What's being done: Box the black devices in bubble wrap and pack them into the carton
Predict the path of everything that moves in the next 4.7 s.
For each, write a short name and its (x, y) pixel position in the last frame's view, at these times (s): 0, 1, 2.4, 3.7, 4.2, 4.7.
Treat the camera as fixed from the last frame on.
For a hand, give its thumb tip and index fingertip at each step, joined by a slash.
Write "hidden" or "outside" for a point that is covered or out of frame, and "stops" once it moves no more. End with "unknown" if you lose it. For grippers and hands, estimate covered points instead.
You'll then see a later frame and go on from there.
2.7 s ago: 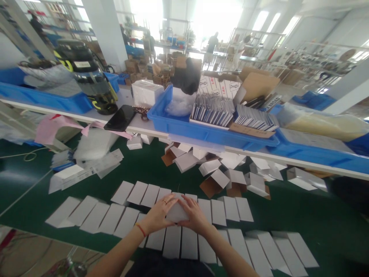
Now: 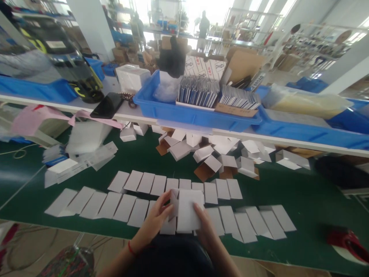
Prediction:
small white cardboard box: (187, 210) (193, 219) (182, 230) (177, 251) (177, 248) (188, 218)
left hand: (170, 206)/(170, 192) (183, 231)/(181, 194) (180, 255)/(178, 200) outside/(173, 222) (172, 270)/(172, 227) (171, 235)/(179, 210)
right hand: (196, 203)/(190, 197) (207, 209)/(188, 208) (182, 213)/(177, 220) outside/(189, 232) (192, 262)/(185, 226) (193, 215)/(191, 200)

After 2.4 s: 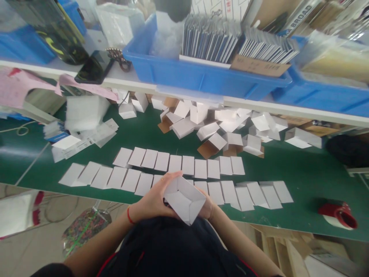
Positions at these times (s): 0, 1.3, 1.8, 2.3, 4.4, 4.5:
small white cardboard box: (184, 200) (180, 217) (180, 214) (190, 189) hidden (303, 246)
left hand: (183, 221)/(181, 174) (180, 237)/(175, 193) (176, 232)/(175, 197) (174, 204)/(182, 183) (247, 199)/(238, 205) (236, 197)/(227, 199)
right hand: (185, 185)/(180, 191) (188, 239)/(191, 202) (195, 227)/(188, 197) (195, 187)/(194, 174) unknown

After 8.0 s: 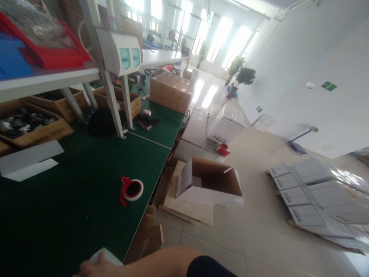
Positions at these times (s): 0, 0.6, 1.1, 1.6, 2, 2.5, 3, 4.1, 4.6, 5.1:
small white cardboard box: hidden hidden (232, 183) (229, 181) (215, 187) (209, 192) (209, 196) (208, 199) (208, 196) (207, 190)
small white cardboard box: hidden hidden (199, 185) (204, 175) (193, 183) (188, 186) stops
small white cardboard box: hidden hidden (213, 188) (211, 177) (200, 185) (195, 189) stops
small white cardboard box: hidden hidden (222, 191) (219, 183) (207, 190) (201, 194) (200, 199) (206, 186) stops

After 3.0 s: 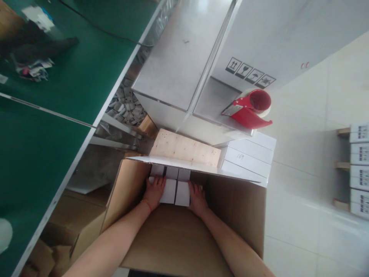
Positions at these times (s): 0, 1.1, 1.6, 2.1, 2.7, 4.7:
small white cardboard box: (195, 194) (196, 193) (198, 187) (197, 181) (197, 173) (197, 173)
small white cardboard box: (183, 194) (184, 192) (183, 192) (183, 192) (181, 194) (205, 179)
left hand: (159, 199)/(167, 179) (178, 191)/(176, 195) (135, 193)/(124, 177) (135, 192)/(128, 180) (133, 193)/(128, 180) (130, 194)/(127, 182)
right hand: (189, 207)/(188, 182) (190, 186)/(198, 181) (194, 180)/(202, 178) unknown

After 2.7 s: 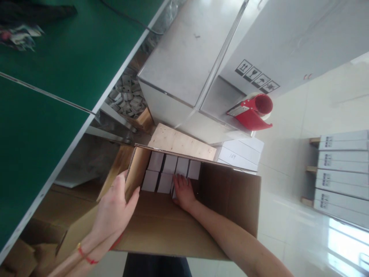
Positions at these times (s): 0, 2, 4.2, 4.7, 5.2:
small white cardboard box: (179, 189) (201, 175) (211, 181) (197, 176) (202, 173)
left hand: (137, 186)/(131, 172) (134, 187)/(131, 174) (193, 177)/(196, 171) unknown
right hand: (176, 201)/(175, 174) (198, 171)/(212, 173) (200, 185)/(214, 180) (195, 173)/(206, 170) (196, 169)/(204, 166)

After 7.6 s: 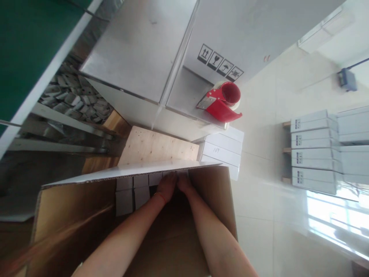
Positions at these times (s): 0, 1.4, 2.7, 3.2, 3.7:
small white cardboard box: (142, 198) (140, 207) hidden hidden hidden
left hand: (172, 184)/(179, 177) outside/(81, 258) unknown

